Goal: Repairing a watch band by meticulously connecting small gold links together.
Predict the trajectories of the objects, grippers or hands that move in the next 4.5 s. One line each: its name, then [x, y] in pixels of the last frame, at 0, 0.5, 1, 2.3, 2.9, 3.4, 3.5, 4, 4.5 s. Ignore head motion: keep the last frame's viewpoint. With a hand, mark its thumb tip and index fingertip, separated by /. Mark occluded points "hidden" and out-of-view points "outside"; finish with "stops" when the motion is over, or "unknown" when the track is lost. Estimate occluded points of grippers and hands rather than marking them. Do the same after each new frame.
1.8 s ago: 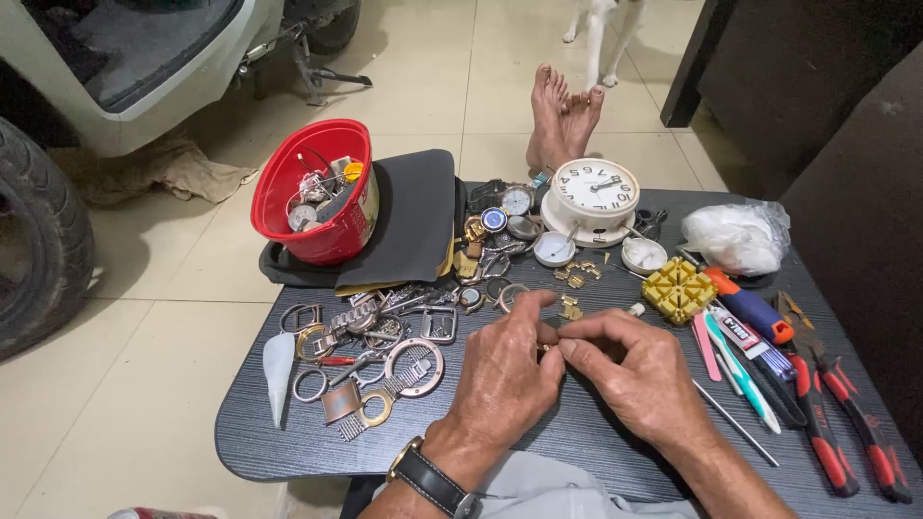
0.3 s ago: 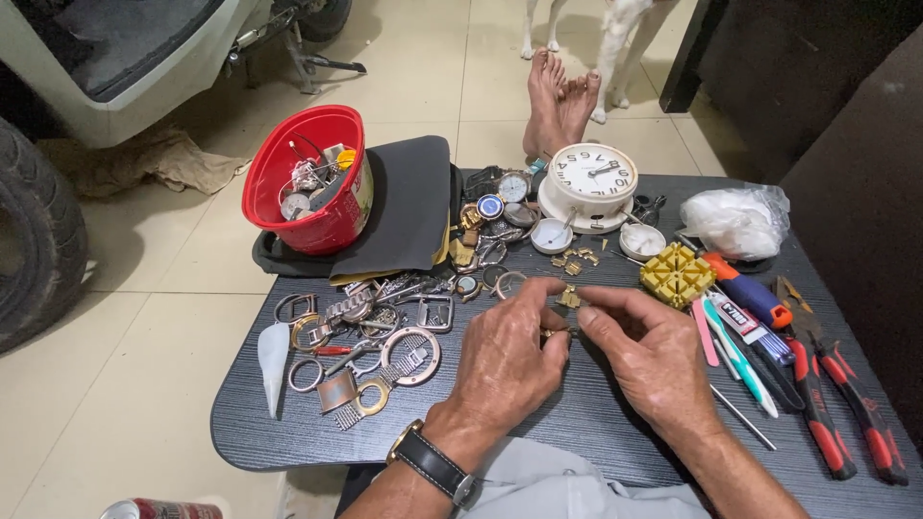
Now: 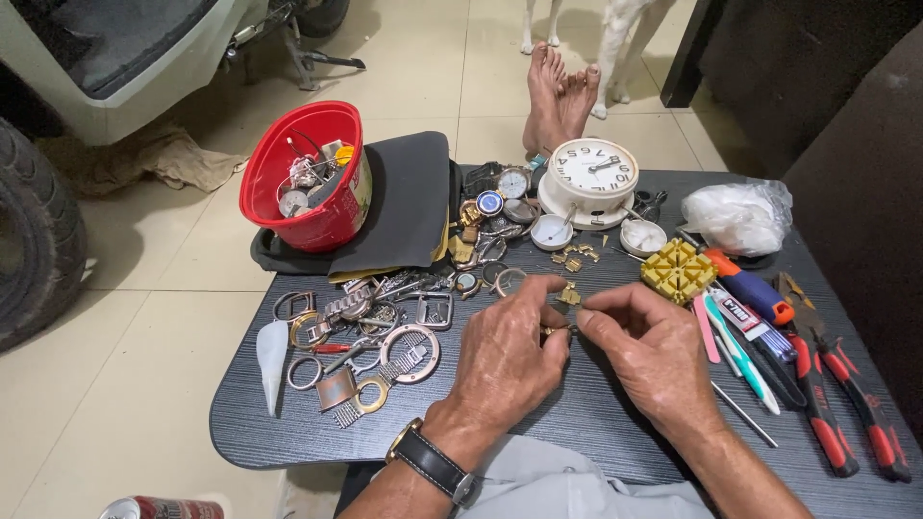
right hand: [586, 325]/[585, 315] [584, 326]/[587, 304] [587, 326]/[582, 313] [584, 326]/[594, 298] [585, 330]/[595, 300] [587, 330]/[596, 307] [584, 335]/[590, 312] [576, 331]/[573, 316] [578, 329]/[580, 318]

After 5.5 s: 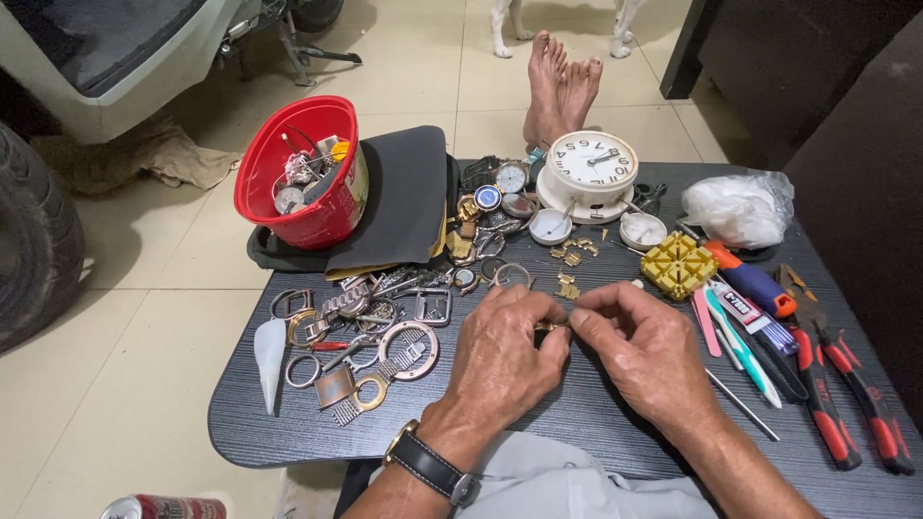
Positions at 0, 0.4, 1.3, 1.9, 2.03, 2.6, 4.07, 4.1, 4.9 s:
small watchmaker's hammer: [710, 375] [667, 333] [664, 355] stops
left hand: [557, 335]/[558, 326] [558, 331]/[559, 332] [566, 330]/[566, 323] [565, 328]/[567, 321] [565, 327]/[567, 322] [566, 328]/[565, 321] [566, 328]/[566, 325] [566, 327]/[566, 325] [559, 329]/[559, 282]
right hand: [581, 324]/[580, 317] [636, 327]/[652, 311] [634, 319]/[642, 326] [626, 321]/[634, 319] [621, 323]/[626, 326] [623, 320]/[630, 324] [626, 319]/[633, 323] [629, 318]/[636, 322] [622, 319]/[628, 321]

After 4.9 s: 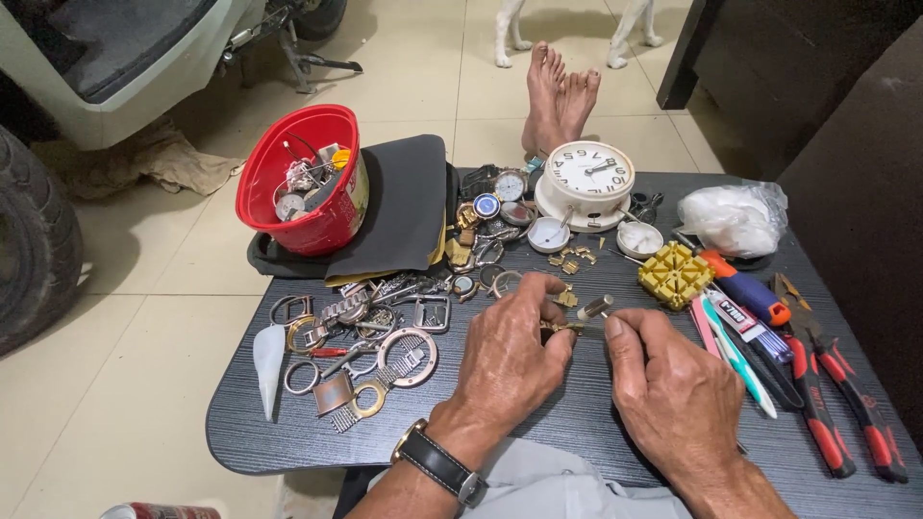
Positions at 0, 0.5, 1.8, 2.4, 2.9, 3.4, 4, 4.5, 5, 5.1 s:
gold link-band watch: [554, 326] [553, 327] [573, 333] [572, 327] [565, 322] stops
small watchmaker's hammer: [656, 363] [652, 363] [726, 411] stops
left hand: [558, 337]/[558, 291] [555, 337]/[557, 289] [561, 314]/[567, 302] [580, 350]/[573, 317] [569, 336]/[567, 312] stops
right hand: [620, 328]/[626, 330] [617, 325]/[621, 325] [593, 332]/[595, 312] [600, 316]/[614, 297] [595, 320]/[601, 304] [595, 319]/[592, 303] [603, 316]/[594, 301] [598, 318]/[596, 303] [595, 329]/[592, 306] [593, 330]/[591, 309]

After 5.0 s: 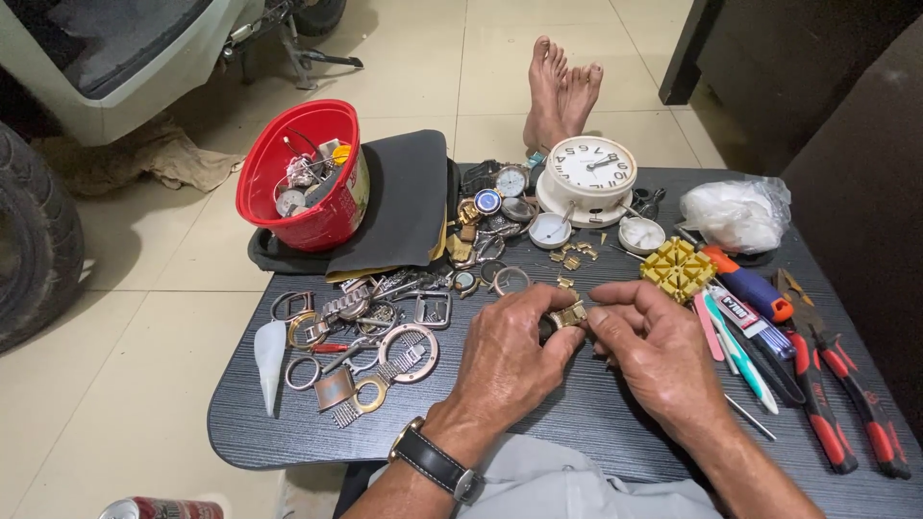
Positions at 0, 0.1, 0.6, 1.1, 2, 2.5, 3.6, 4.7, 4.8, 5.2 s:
left hand: [571, 335]/[568, 305] [573, 336]/[568, 308] [561, 326]/[556, 295] [552, 315]/[556, 316] [569, 346]/[554, 317] [558, 331]/[551, 315] [549, 311]/[556, 313] [546, 314]/[560, 298] [544, 312]/[562, 292] [546, 324]/[551, 285]
right hand: [595, 324]/[592, 302] [593, 325]/[592, 304] [592, 326]/[592, 308] [589, 326]/[584, 310] [592, 320]/[592, 306] [588, 324]/[578, 313] [583, 314]/[571, 320] [581, 318]/[573, 337] [583, 313]/[573, 334] [583, 314]/[572, 329]

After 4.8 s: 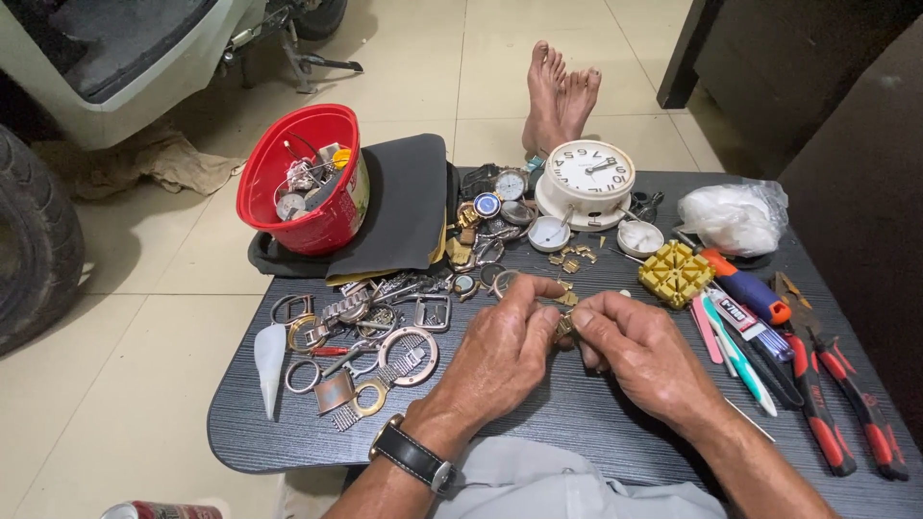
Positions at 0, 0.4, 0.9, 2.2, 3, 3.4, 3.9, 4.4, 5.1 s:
gold link-band watch: [564, 326] [558, 322] [557, 317] [558, 321] [551, 322] [551, 310] [554, 315] [559, 322] [557, 332]
small watchmaker's hammer: [730, 404] [730, 404] [730, 404] [664, 353] [652, 358] [679, 363] [695, 375] stops
left hand: [542, 315]/[561, 295] [544, 327]/[549, 288] [547, 324]/[550, 291] [552, 338]/[556, 289] [548, 336]/[548, 283] [544, 306]/[550, 288] [543, 306]/[557, 296] [550, 313]/[561, 302] [537, 322]/[567, 301]
right hand: [581, 316]/[571, 337] [582, 316]/[571, 332] [578, 324]/[564, 312] [627, 326]/[639, 326] [612, 333]/[611, 327] [638, 324]/[641, 322] [576, 323]/[575, 322] [578, 327]/[571, 335] [592, 340]/[579, 301]

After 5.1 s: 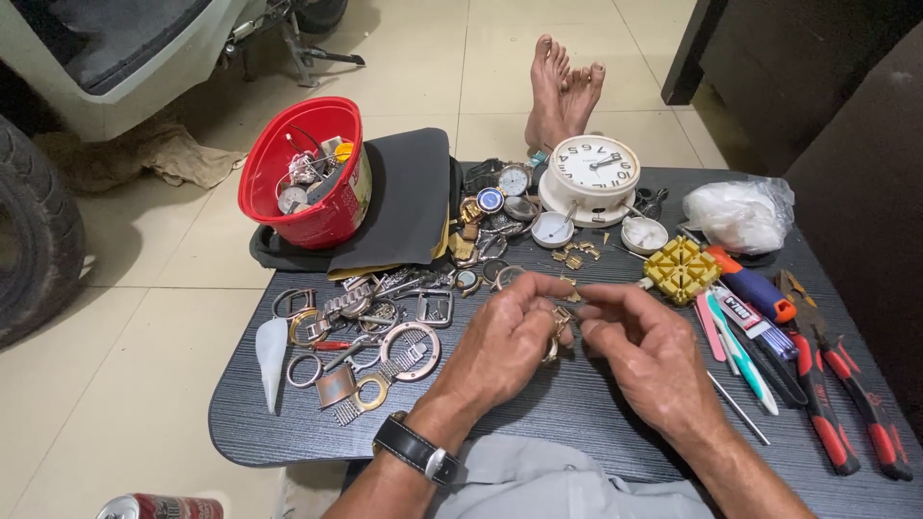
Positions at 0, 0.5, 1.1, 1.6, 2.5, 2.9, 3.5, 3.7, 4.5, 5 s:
left hand: [539, 317]/[570, 296] [541, 306]/[559, 307] [572, 313]/[560, 321] [554, 329]/[559, 328] [555, 335]/[559, 331] [555, 336]/[557, 340] [551, 324]/[554, 338] [547, 324]/[553, 341] [550, 315]/[553, 339] [551, 318]/[556, 339]
right hand: [594, 335]/[582, 297] [574, 337]/[561, 316] [577, 325]/[567, 320] [578, 334]/[569, 320] [576, 337]/[560, 324] [579, 339]/[570, 320] [582, 331]/[572, 314] [582, 334]/[571, 313] [581, 325]/[576, 306] [586, 326]/[592, 302]

